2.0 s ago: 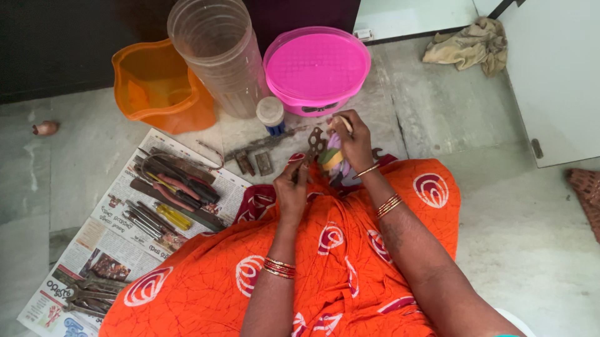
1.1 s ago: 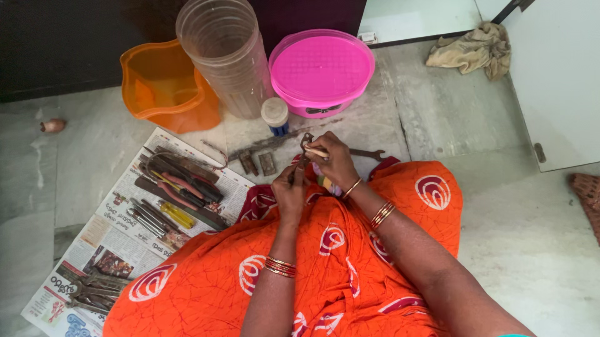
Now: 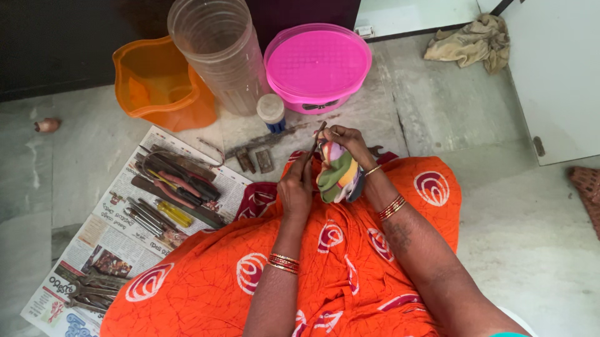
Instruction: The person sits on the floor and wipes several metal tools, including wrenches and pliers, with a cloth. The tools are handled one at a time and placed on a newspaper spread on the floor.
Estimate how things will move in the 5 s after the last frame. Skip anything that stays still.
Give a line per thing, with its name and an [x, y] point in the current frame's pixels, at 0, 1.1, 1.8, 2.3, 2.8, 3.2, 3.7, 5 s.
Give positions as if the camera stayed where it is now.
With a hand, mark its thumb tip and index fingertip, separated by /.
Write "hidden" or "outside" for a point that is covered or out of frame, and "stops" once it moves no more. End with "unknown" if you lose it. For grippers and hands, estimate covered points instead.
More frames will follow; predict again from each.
rusty multi-hole flat wrench: [314, 146] [304, 151] [312, 146] [307, 151] [301, 155] [306, 156] stops
multicolored cloth: [337, 171] [344, 164] [334, 173] [336, 165] [316, 166] [318, 169] [319, 171] [323, 168]
left hand: [308, 162]/[306, 153] [300, 161]/[302, 155] [305, 164]/[303, 154] [302, 165]/[308, 161] [297, 162]/[307, 166] [297, 160]/[309, 168] [291, 160]/[308, 173] [301, 165]/[305, 165]
right hand: [327, 133]/[323, 139] [328, 134]/[330, 130] [326, 135]/[323, 138] [334, 124]/[334, 123] [306, 152]/[303, 139] [312, 148]/[307, 140] [312, 154]/[303, 146] [320, 146]/[312, 131]

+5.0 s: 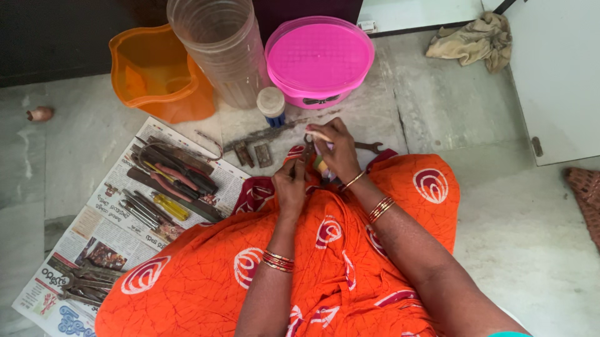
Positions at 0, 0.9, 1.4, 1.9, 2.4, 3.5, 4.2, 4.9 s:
rusty multi-hole flat wrench: [306, 154] [308, 150] [301, 148] [294, 148] [295, 148] [296, 155] [293, 163] [288, 167]
multicolored cloth: [322, 163] [331, 160] [325, 165] [321, 165] [313, 177] [319, 176] [319, 181] [323, 189]
left hand: [299, 160]/[304, 160] [301, 159]/[303, 155] [291, 155]/[302, 160] [284, 154]/[297, 153] [282, 155]/[293, 158] [284, 153]/[292, 147] [285, 151]/[287, 140] [273, 153]/[277, 142]
right hand: [318, 141]/[310, 126] [323, 133]/[318, 122] [317, 139]/[309, 128] [311, 142]/[308, 129] [295, 158]/[294, 146] [301, 150]/[299, 142] [299, 164]/[297, 155] [297, 179]/[293, 173]

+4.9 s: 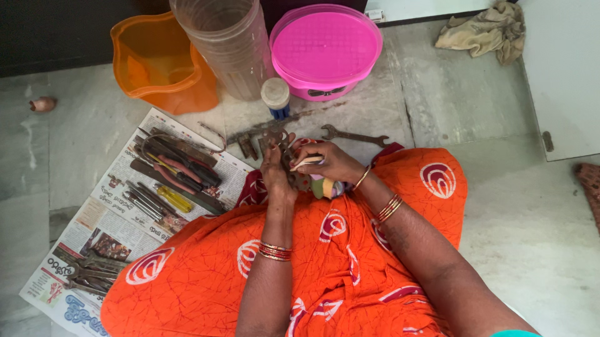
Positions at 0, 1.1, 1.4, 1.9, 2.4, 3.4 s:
rusty multi-hole flat wrench: [290, 161] [288, 160] [290, 160] [291, 159] [304, 158] [307, 152]
multicolored cloth: [325, 183] [325, 185] [324, 180] [327, 181] [323, 163] [318, 155]
left hand: [275, 146]/[279, 135] [278, 146]/[287, 141] [278, 144]/[286, 136] [285, 142]/[261, 126] [300, 158]/[302, 154] [308, 153]/[313, 151]
right hand: [299, 173]/[296, 167] [299, 180]/[296, 173] [299, 164]/[297, 155] [305, 169]/[303, 159] [318, 160]/[313, 153] [305, 144]/[308, 132]

